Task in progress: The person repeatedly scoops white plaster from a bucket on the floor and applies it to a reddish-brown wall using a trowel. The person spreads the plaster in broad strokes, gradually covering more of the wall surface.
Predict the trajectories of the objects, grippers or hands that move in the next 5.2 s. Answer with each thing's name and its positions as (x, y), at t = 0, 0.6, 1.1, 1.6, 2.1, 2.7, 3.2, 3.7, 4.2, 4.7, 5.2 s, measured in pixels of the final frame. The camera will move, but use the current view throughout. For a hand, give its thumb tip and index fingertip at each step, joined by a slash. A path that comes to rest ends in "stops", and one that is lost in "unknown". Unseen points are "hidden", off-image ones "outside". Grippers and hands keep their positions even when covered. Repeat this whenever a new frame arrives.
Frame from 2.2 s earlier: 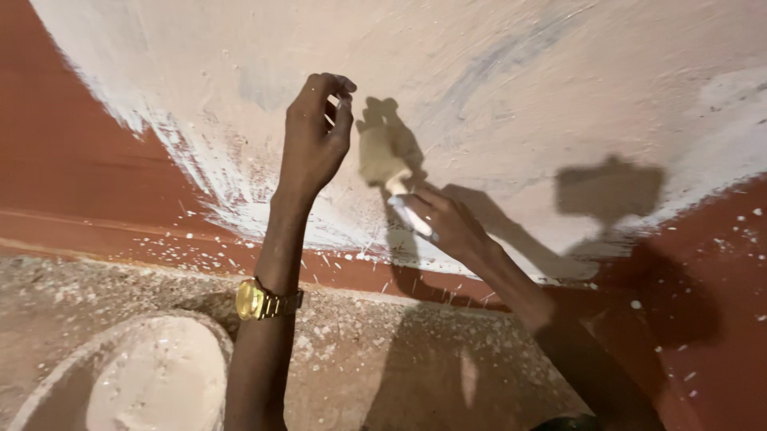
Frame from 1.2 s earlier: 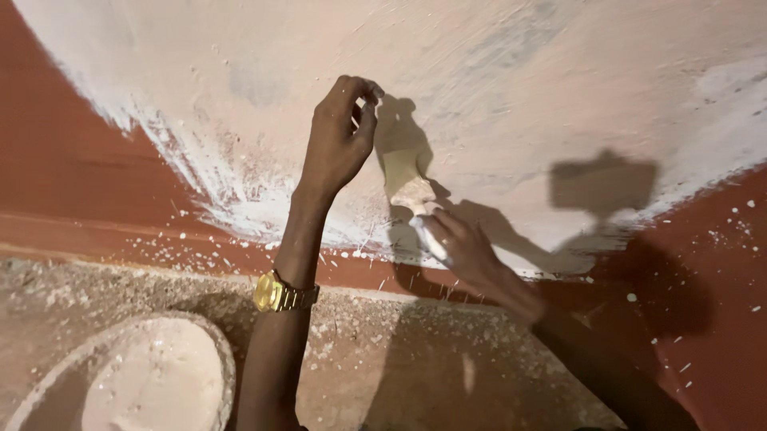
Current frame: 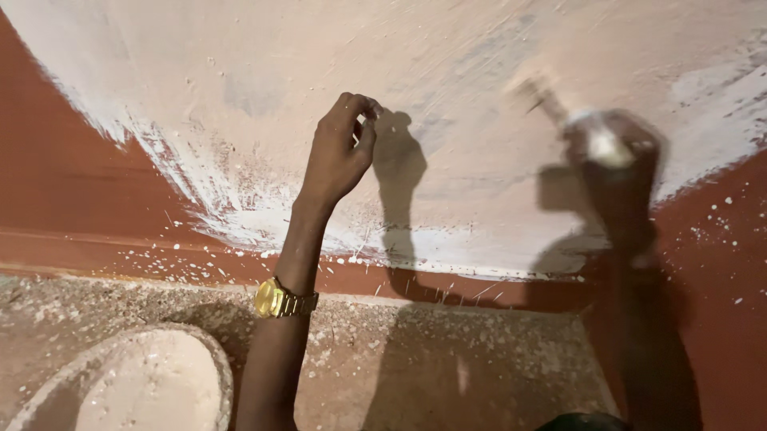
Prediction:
plaster-coated paintbrush: (563, 116) (377, 193) (543, 68) (361, 153) (500, 61) (325, 155) (522, 50) (307, 149) (490, 47) (298, 124) (389, 64)
left hand: (370, 121)/(376, 111) (347, 86)/(354, 72) (327, 116)/(331, 99) (318, 127)/(321, 105) (291, 132)/(295, 111) (279, 132)/(281, 109) (289, 134)/(290, 111) (259, 132)/(235, 73) (277, 153)/(242, 74) (239, 159)/(195, 79) (248, 161)/(215, 84)
right hand: (575, 135)/(583, 125) (387, 221)/(379, 199) (523, 99)/(532, 92) (359, 182)/(357, 165) (487, 80)/(492, 85) (352, 187)/(334, 168) (487, 79)/(495, 78) (330, 184)/(316, 165) (469, 78)/(478, 81) (308, 163)/(301, 147) (388, 96)/(395, 84)

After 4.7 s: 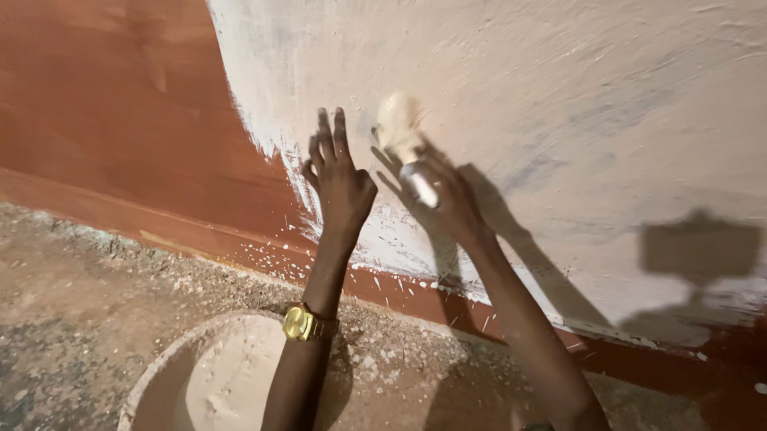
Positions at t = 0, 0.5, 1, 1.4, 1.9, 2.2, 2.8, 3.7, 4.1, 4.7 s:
plaster-coated paintbrush: (409, 153) (505, 107) (465, 141) (441, 173) (390, 227) (333, 254) (244, 391) (278, 396) (287, 394) (393, 289)
left hand: (355, 179)/(337, 112) (362, 182)/(350, 116) (366, 194)/(362, 125) (380, 185)/(357, 121) (309, 166)/(267, 148) (290, 226)/(258, 205) (200, 381)/(182, 347) (238, 382)/(227, 353) (238, 378)/(227, 348) (236, 191)/(226, 175)
right hand: (411, 189)/(408, 174) (499, 135)/(509, 125) (456, 173)/(458, 159) (443, 198)/(446, 181) (389, 240)/(391, 229) (330, 275)/(338, 262) (254, 398)/(243, 393) (288, 397)/(273, 398) (294, 396)/(276, 398) (428, 305)/(400, 295)

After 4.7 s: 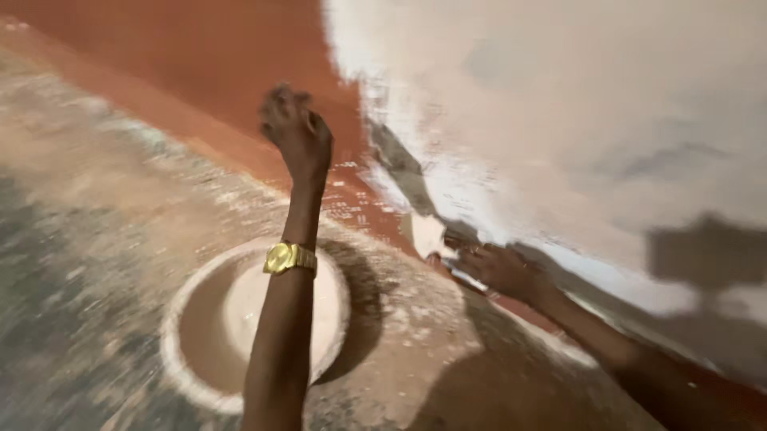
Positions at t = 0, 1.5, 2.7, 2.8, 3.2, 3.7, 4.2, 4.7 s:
plaster-coated paintbrush: (441, 249) outside outside outside (752, 176) (746, 160) (662, 146) outside
left hand: (306, 113)/(298, 92) (693, 153)/(689, 115) (623, 107)/(643, 75) (642, 111)/(666, 83) (599, 116)/(622, 91) (601, 115)/(623, 93) (587, 113)/(612, 86) (583, 112)/(605, 89)
right hand: (474, 273)/(447, 257) outside outside outside (710, 203)/(722, 196) (740, 190)/(749, 183) (666, 175)/(667, 167) (766, 178)/outside

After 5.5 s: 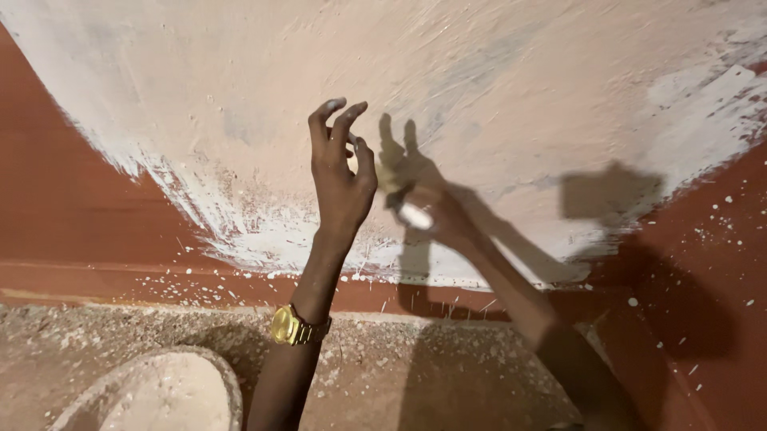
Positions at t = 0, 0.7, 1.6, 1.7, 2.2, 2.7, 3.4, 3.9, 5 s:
plaster-coated paintbrush: (397, 195) (483, 109) (519, 114) (455, 155) (510, 134) (513, 124) (549, 133) (509, 128) (556, 133)
left hand: (356, 147)/(364, 106) (352, 147)/(348, 105) (358, 151)/(365, 110) (357, 151)/(364, 108) (375, 156)/(387, 119) (361, 155)/(369, 123) (329, 149)/(336, 130) (347, 148)/(345, 114) (366, 130)/(345, 94)
right hand: (403, 204)/(397, 194) (470, 139)/(478, 129) (526, 139)/(527, 137) (459, 179)/(458, 172) (522, 151)/(522, 142) (489, 153)/(499, 145) (556, 138)/(565, 127) (483, 156)/(492, 148) (537, 150)/(544, 149)

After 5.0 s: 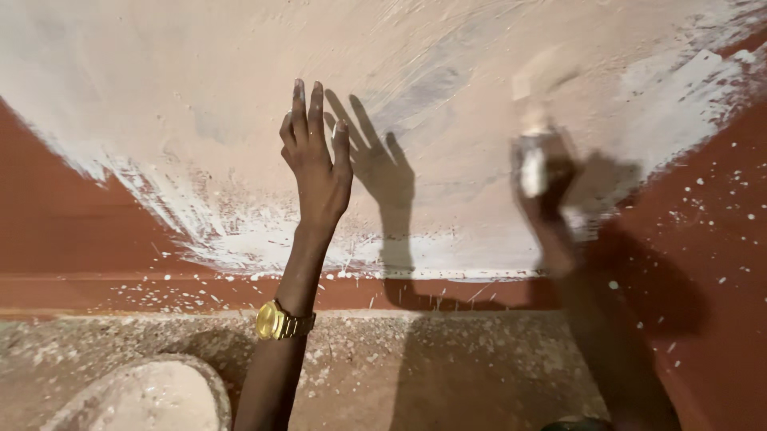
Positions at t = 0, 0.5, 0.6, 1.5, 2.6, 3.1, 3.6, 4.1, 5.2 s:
plaster-coated paintbrush: (535, 122) (430, 193) (488, 169) (459, 159) (502, 125) (468, 155) (451, 220) (492, 147) (286, 305)
left hand: (343, 125)/(321, 88) (351, 124)/(331, 87) (363, 126)/(345, 90) (367, 127)/(350, 89) (353, 136)/(337, 99) (357, 136)/(345, 102) (347, 140)/(336, 108) (320, 142)/(307, 109) (206, 178)/(163, 138)
right hand: (516, 139)/(524, 138) (426, 213)/(426, 208) (482, 190)/(487, 184) (447, 176)/(452, 173) (490, 146)/(501, 140) (453, 171)/(462, 166) (439, 222)/(444, 217) (488, 165)/(493, 157) (286, 308)/(280, 303)

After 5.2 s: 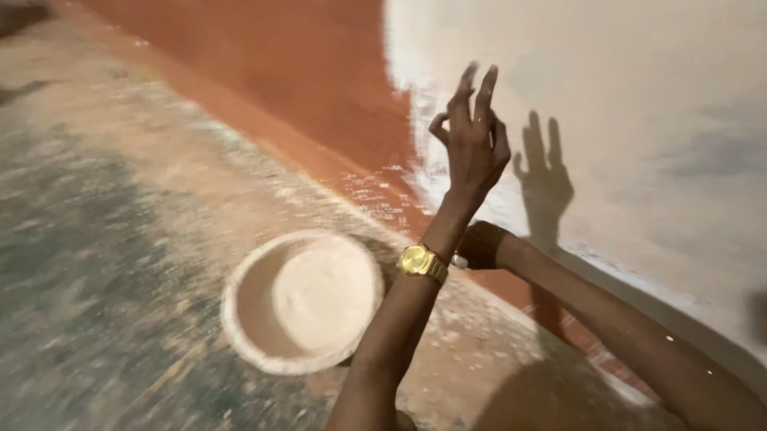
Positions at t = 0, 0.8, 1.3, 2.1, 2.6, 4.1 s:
plaster-coated paintbrush: (458, 260) (335, 309) (332, 317) (336, 315) (343, 323) outside
left hand: (486, 121)/(484, 73) (297, 302)/(295, 273) (292, 305)/(267, 281) (298, 316)/(282, 301) (304, 318)/(294, 306) (516, 122)/(526, 105)
right hand: (457, 262)/(454, 255) (347, 312)/(335, 308) (340, 317)/(329, 318) (352, 321)/(338, 315) (354, 327)/(344, 319) outside

